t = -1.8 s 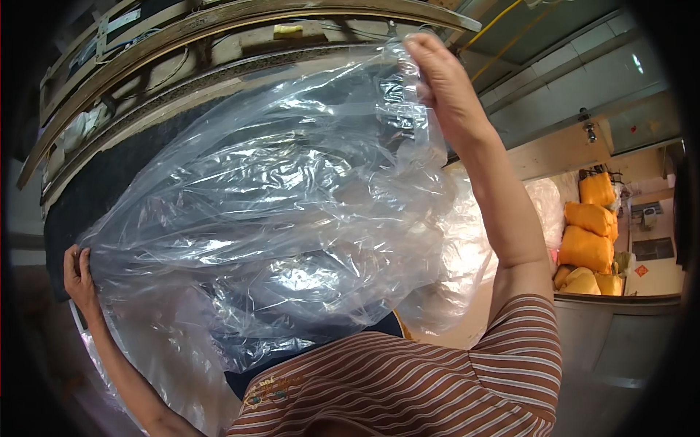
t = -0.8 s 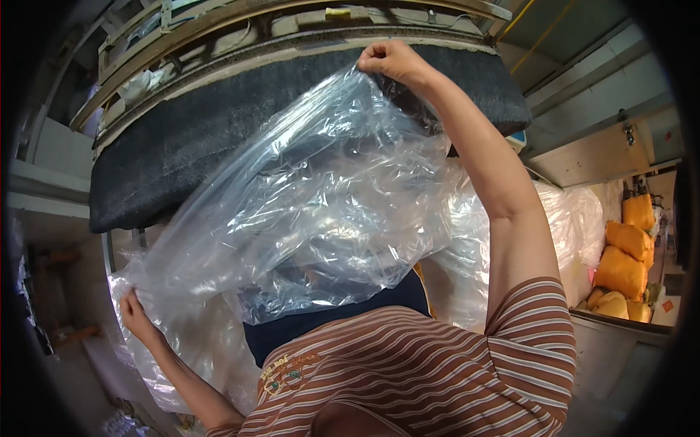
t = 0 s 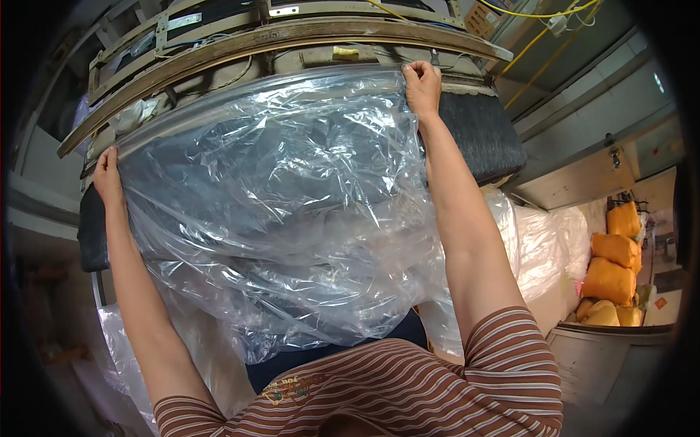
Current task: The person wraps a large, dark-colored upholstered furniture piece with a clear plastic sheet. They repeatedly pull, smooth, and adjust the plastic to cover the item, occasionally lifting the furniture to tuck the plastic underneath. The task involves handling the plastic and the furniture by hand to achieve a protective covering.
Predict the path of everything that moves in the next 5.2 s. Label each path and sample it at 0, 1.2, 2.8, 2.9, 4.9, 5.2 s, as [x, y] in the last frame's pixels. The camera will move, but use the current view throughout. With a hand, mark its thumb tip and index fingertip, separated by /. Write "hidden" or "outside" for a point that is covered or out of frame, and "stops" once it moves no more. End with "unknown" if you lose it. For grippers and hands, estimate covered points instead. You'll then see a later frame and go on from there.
large clear plastic bag: [284, 202] [277, 213] [252, 352] [254, 347] [330, 197] [266, 245]
left hand: [111, 147]/[114, 145] [72, 223]/[76, 223] [48, 338]/[37, 320] [48, 309]/[41, 292] [58, 230]/[55, 225] [81, 188]/[80, 188]
right hand: [407, 68]/[412, 70] [413, 115]/[406, 123] [527, 197]/[519, 188] [560, 197]/[552, 185] [497, 116]/[497, 108] [501, 103]/[506, 100]

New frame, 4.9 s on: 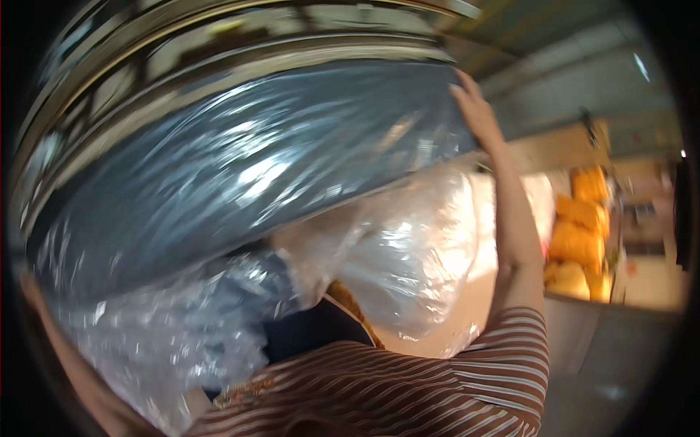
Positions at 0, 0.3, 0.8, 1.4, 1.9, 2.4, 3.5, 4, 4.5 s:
large clear plastic bag: [241, 208] [180, 271] [175, 282] [154, 326] [181, 293] [226, 269] [259, 213] [244, 210] [232, 236]
left hand: [28, 268]/[25, 262] [35, 226]/[35, 225] [35, 229]/[36, 228] [35, 226]/[35, 224] [37, 223]/[36, 221] [36, 228]/[35, 227] [39, 264]/[37, 263] unknown
right hand: [462, 90]/[463, 79] [467, 74]/[474, 70] [233, 283]/[230, 268] [362, 400]/[311, 368] [477, 270]/[488, 248] [535, 299]/[604, 289] [488, 146]/[498, 136] [393, 140]/[397, 107] [396, 87]/[399, 82]

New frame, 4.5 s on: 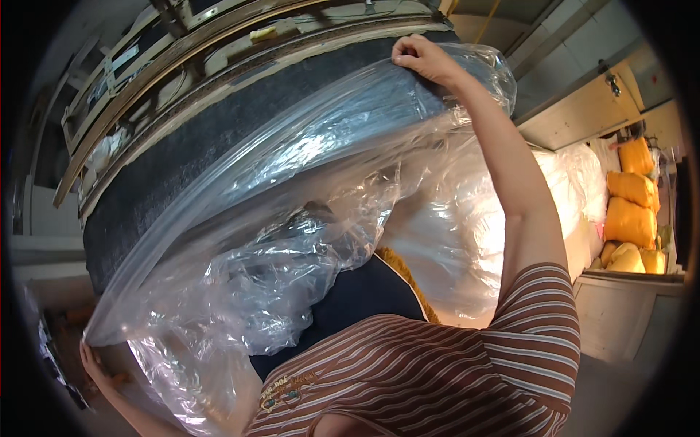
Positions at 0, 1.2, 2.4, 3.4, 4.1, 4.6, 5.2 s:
large clear plastic bag: [279, 202] [264, 195] [293, 180] [276, 204] [252, 192] [258, 185] [258, 183]
left hand: [84, 341]/[82, 335] [85, 203]/[87, 204] unknown
right hand: [396, 58]/[398, 54] [437, 16]/[442, 17] [392, 85]/[395, 59] [388, 88]/[390, 65] [383, 16]/[385, 18] [382, 20]/[391, 18] [409, 6]/[411, 16]

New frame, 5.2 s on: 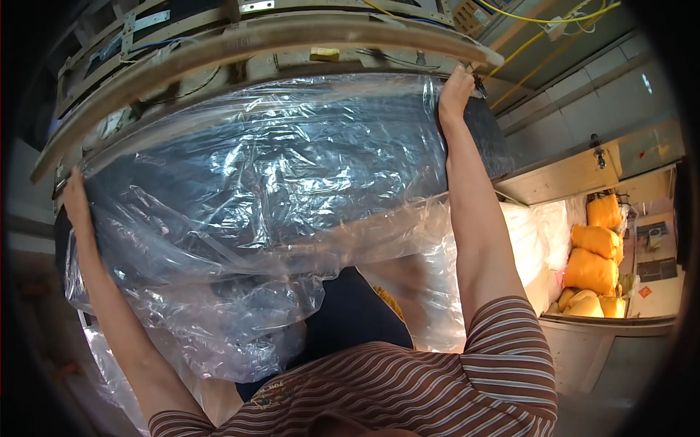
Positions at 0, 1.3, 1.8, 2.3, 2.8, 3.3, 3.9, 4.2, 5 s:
large clear plastic bag: [257, 202] [275, 241] [236, 235] [209, 376] [232, 396] [214, 322] [206, 368] [206, 368] hidden
small yellow sponge block: [324, 54] [324, 54] [324, 54] [324, 54] [324, 54] [324, 54] [324, 54] [333, 49] [302, 69]
left hand: [75, 172]/[77, 174] [265, 330]/[257, 313] [204, 324]/[190, 307] outside [164, 429]/[157, 424] [239, 335]/[228, 333] outside/[214, 436] outside [72, 248]/[61, 235]
right hand: [458, 66]/[453, 75] [266, 310]/[248, 294] [202, 303]/[180, 276] [260, 182]/[239, 175] [346, 132]/[337, 116] [383, 148]/[374, 132] [338, 65]/[341, 55] [345, 57]/[356, 54] [315, 77]/[316, 67]

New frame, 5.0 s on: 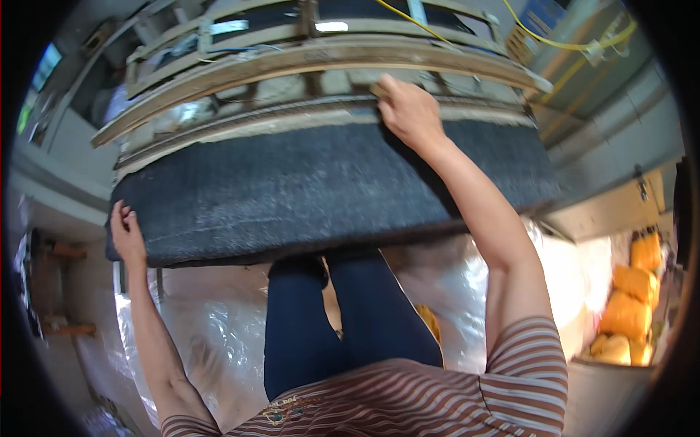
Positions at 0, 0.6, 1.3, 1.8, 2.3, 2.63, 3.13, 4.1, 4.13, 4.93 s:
small yellow sponge block: [380, 90] hidden hidden hidden hidden hidden [387, 80] hidden hidden [401, 76]
left hand: [129, 214]/[120, 200] [134, 213]/[125, 200] [137, 210]/[130, 204] [135, 210]/[131, 202] [129, 210]/[125, 202] [127, 214]/[122, 205] [127, 216]/[122, 208] [133, 221]/[126, 214] [127, 223]/[120, 217] [151, 185]/[144, 175]
right hand: [392, 98]/[393, 89] [513, 108]/[514, 98] [173, 135]/[171, 128] [147, 147]/[142, 140] [457, 99]/[458, 90] [524, 109]/[526, 104] [401, 86]/[399, 78] [517, 304]/[518, 301] [515, 301]/[517, 301] [484, 273]/[489, 279]

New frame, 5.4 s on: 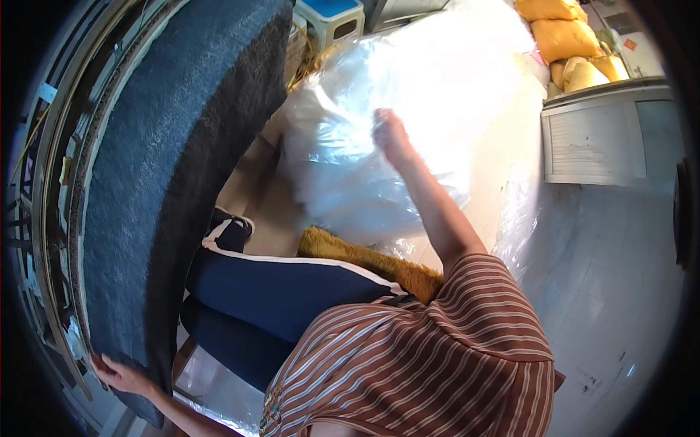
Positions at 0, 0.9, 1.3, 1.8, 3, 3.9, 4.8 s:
clear plastic sheet: [361, 147] [198, 277] [174, 359] [160, 335] [172, 268] outside outside
left hand: [105, 356]/[95, 352] outside/[107, 435] [150, 386]/[130, 388] [137, 391]/[134, 398] [230, 413]/[235, 415] outside outside
right hand: [379, 116]/[375, 118] [141, 131]/[119, 106] [187, 78]/[189, 68] [186, 55]/[176, 28] [124, 126]/[112, 117] outside outside

